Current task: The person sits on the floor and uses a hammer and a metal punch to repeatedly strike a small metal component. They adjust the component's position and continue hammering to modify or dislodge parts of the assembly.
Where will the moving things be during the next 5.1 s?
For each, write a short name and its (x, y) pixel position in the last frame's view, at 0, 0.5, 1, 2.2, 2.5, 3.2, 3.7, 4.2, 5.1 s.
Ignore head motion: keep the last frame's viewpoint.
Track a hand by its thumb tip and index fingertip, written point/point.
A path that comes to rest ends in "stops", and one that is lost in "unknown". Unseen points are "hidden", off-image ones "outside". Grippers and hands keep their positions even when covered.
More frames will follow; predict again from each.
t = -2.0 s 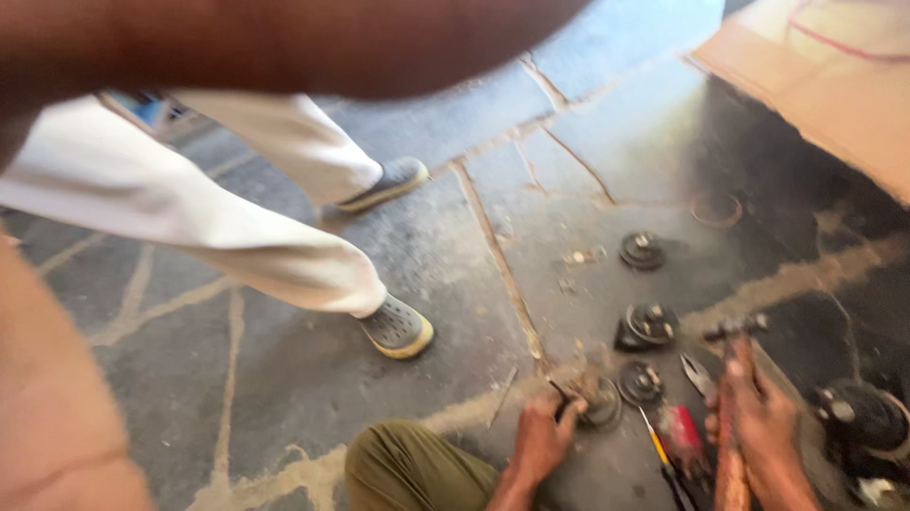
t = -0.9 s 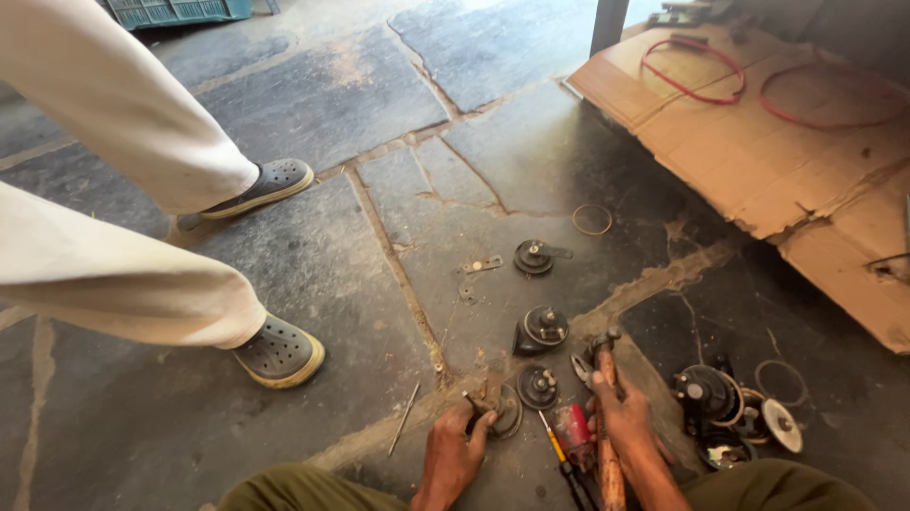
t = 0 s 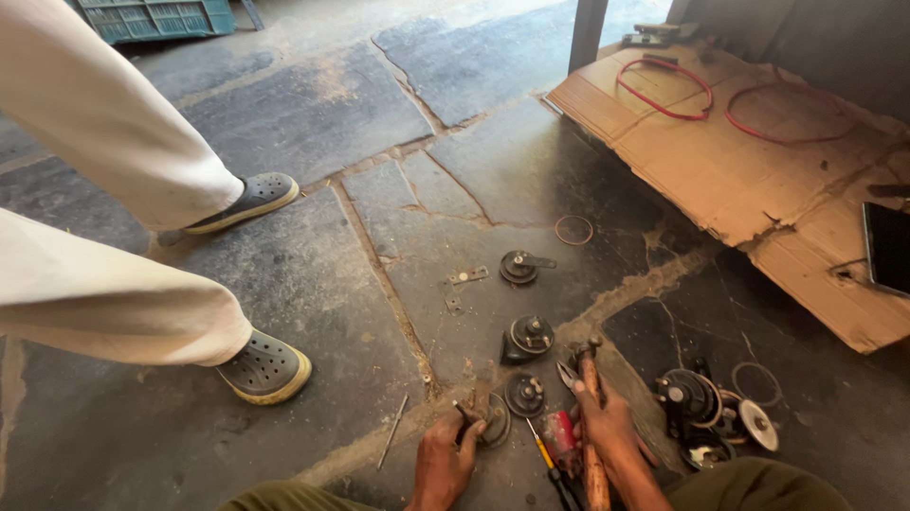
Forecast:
ball-peen hammer with wooden handle: (593, 412) (589, 426) (592, 442) (595, 432) (592, 434) (591, 429) (555, 489) (561, 470) (553, 470)
short metal punch: (462, 412) (467, 417) hidden (483, 426) (477, 430) (507, 444) stops
round metal horn disc with rusty bracket: (489, 419) (497, 421) (508, 437) (506, 431) (501, 435) (495, 430) (488, 433) (495, 420) (493, 423)
left hand: (479, 424)/(470, 419) (486, 427)/(480, 423) (495, 438)/(487, 437) (500, 437)/(490, 434) (497, 438)/(491, 434) (514, 452)/(503, 441) stops
right hand: (576, 387)/(583, 379) (567, 410)/(596, 380) (570, 429)/(595, 391) (572, 416)/(595, 382) (571, 421)/(594, 385) (568, 402)/(586, 367) outside/(552, 443) outside/(564, 443) (554, 501)/(557, 435)

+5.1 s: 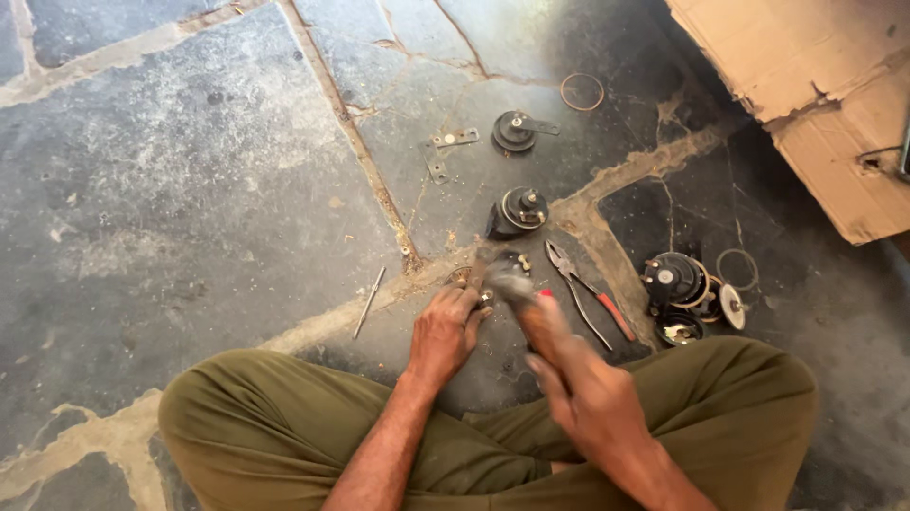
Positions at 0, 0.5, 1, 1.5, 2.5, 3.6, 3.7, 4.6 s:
ball-peen hammer with wooden handle: (542, 334) (575, 258) (591, 277) (591, 277) (591, 277) (563, 355) (555, 350) (582, 334)
short metal punch: (483, 298) (481, 297) (499, 294) (521, 293) (504, 298) (494, 313) (492, 312) (465, 303)
left hand: (485, 312)/(475, 300) (485, 311)/(478, 298) (495, 317)/(493, 292) (457, 282)/(447, 268) (493, 326)/(496, 295) (494, 315)/(494, 303) (483, 308)/(485, 292) (470, 311)/(476, 298)
right hand: (535, 362)/(553, 300) (564, 260)/(580, 229) (504, 303)/(506, 283) (526, 298)/(529, 289) (517, 325)/(499, 307) (551, 373)/(570, 309) (548, 368)/(563, 307) (573, 322)/(568, 299)

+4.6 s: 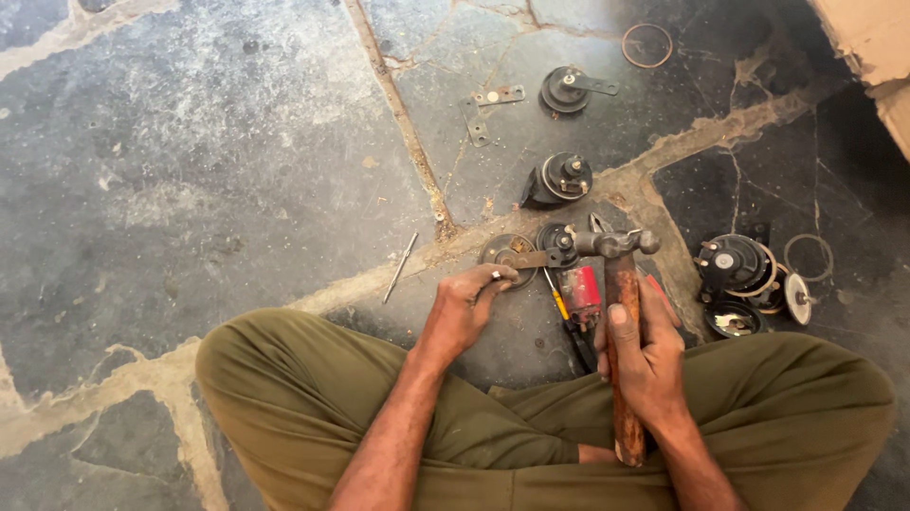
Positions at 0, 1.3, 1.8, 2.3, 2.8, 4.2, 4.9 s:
ball-peen hammer with wooden handle: (623, 319) (567, 313) (587, 337) (555, 319) (598, 342) (585, 315) (591, 324)
short metal punch: (498, 275) (515, 281) (517, 277) (515, 274) (514, 271) (496, 262) (524, 282)
right hand: (616, 307)/(611, 281) (563, 346)/(574, 283) (558, 347)/(571, 285) (550, 338)/(561, 277) (567, 344)/(598, 288) (574, 332)/(599, 281) (577, 342)/(601, 292)

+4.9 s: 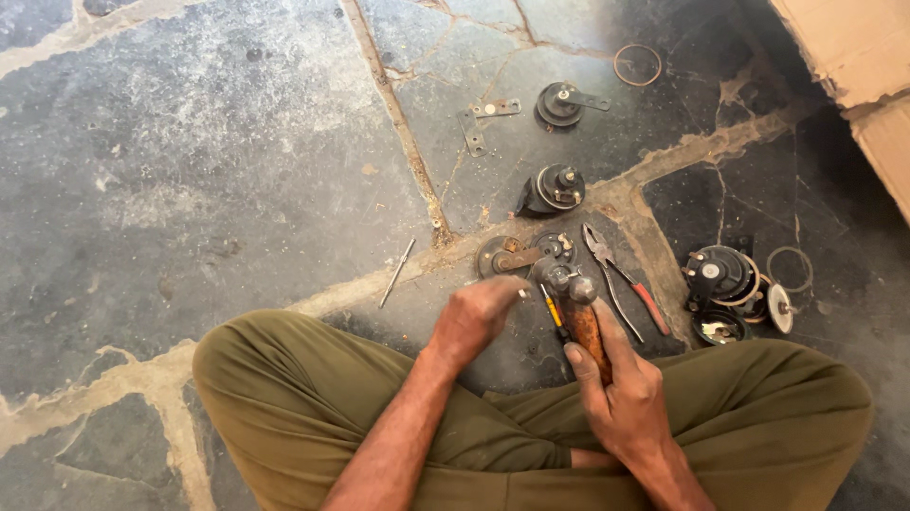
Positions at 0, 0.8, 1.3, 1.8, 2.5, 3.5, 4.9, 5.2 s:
ball-peen hammer with wooden handle: (586, 332) (565, 328) (582, 344) (564, 329) (577, 330) (612, 331) (585, 305) (556, 311)
short metal punch: (520, 292) (513, 279) (513, 279) (514, 274) (513, 268) (516, 269) (507, 257) (503, 262)
left hand: (512, 297)/(524, 286) (513, 285)/(519, 272) (514, 289)/(514, 279) (509, 285)/(512, 275) (505, 281)/(508, 273) (514, 282)/(508, 277) (509, 277)/(504, 274) (505, 275)/(504, 272)
right hand: (573, 349)/(596, 301) (564, 354)/(580, 303) (561, 352)/(594, 298) (551, 344)/(576, 290) (546, 338)/(567, 280) (581, 323)/(615, 269) (563, 326)/(593, 274) (547, 322)/(566, 270)

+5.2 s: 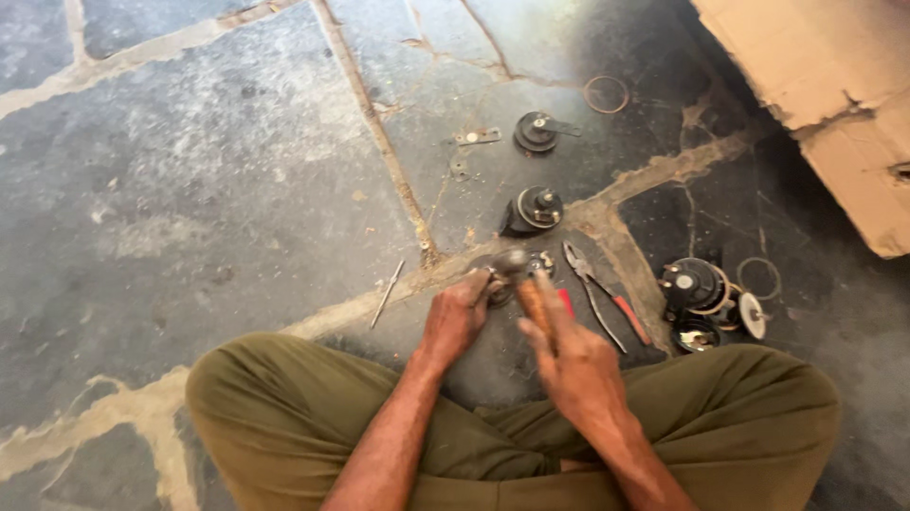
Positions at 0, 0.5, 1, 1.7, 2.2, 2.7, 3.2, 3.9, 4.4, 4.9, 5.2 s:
ball-peen hammer with wooden handle: (539, 315) (588, 322) (588, 324) (565, 337) (577, 358) (531, 328) (548, 323) (542, 312) (563, 325) (534, 315) (580, 319)
short metal punch: (489, 273) (493, 289) (508, 303) (515, 293) (505, 289) (501, 283) (496, 276) (487, 272) (494, 272) stops
left hand: (491, 285)/(490, 283) (496, 295)/(498, 284) (506, 307)/(516, 292) (504, 298)/(512, 286) (500, 298)/(504, 285) (499, 291)/(503, 280) (493, 290)/(499, 277) (488, 285)/(490, 277) (496, 287)/(489, 283) (493, 285)/(493, 276) (489, 285)/(494, 274)
right hand: (532, 326)/(547, 276) (577, 311)/(573, 289) (576, 311)/(572, 287) (555, 355)/(577, 306) (548, 360)/(579, 310) (530, 345)/(550, 294) (537, 344)/(560, 293) (539, 332)/(559, 277) (541, 330)/(574, 274) (531, 324)/(553, 270) (551, 320)/(570, 272)

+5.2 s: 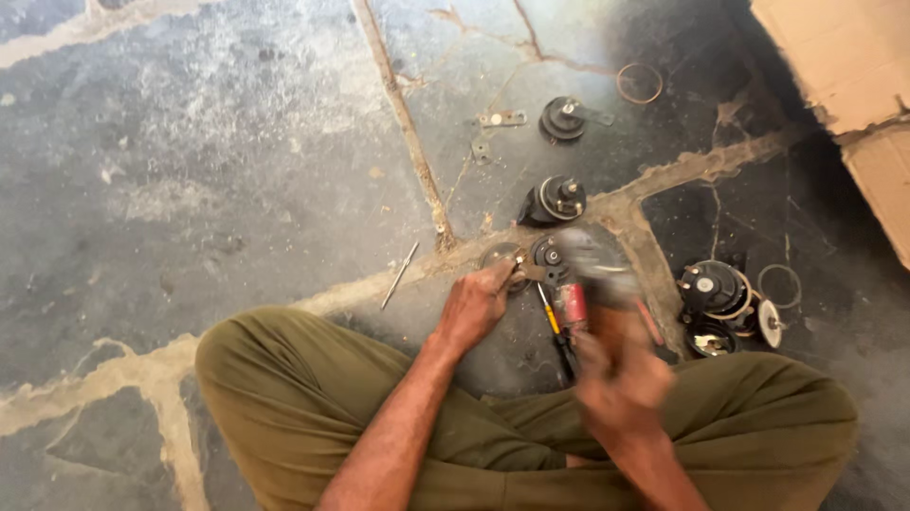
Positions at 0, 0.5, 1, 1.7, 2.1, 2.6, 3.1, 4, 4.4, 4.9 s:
ball-peen hammer with wooden handle: (607, 324) (556, 302) (576, 306) (626, 313) (616, 352) (562, 337) (562, 329) (608, 322) (587, 328) (581, 348)
short metal punch: (518, 261) (507, 252) (514, 262) (524, 291) (533, 290) hidden hidden (516, 286) stops
left hand: (505, 278)/(510, 266) (502, 276)/(509, 265) (506, 283)/(509, 268) (517, 298)/(530, 285) (520, 292)/(530, 281) (510, 288)/(521, 268) (508, 283)/(515, 264) (508, 293)/(515, 278) stops
right hand: (576, 322)/(601, 274) (547, 319)/(568, 264) (563, 312)/(582, 271) (619, 302)/(611, 291) (595, 349)/(626, 309) (555, 349)/(584, 303) (552, 348)/(576, 297) (591, 329)/(615, 293) (574, 340)/(597, 303) (564, 355)/(591, 312)

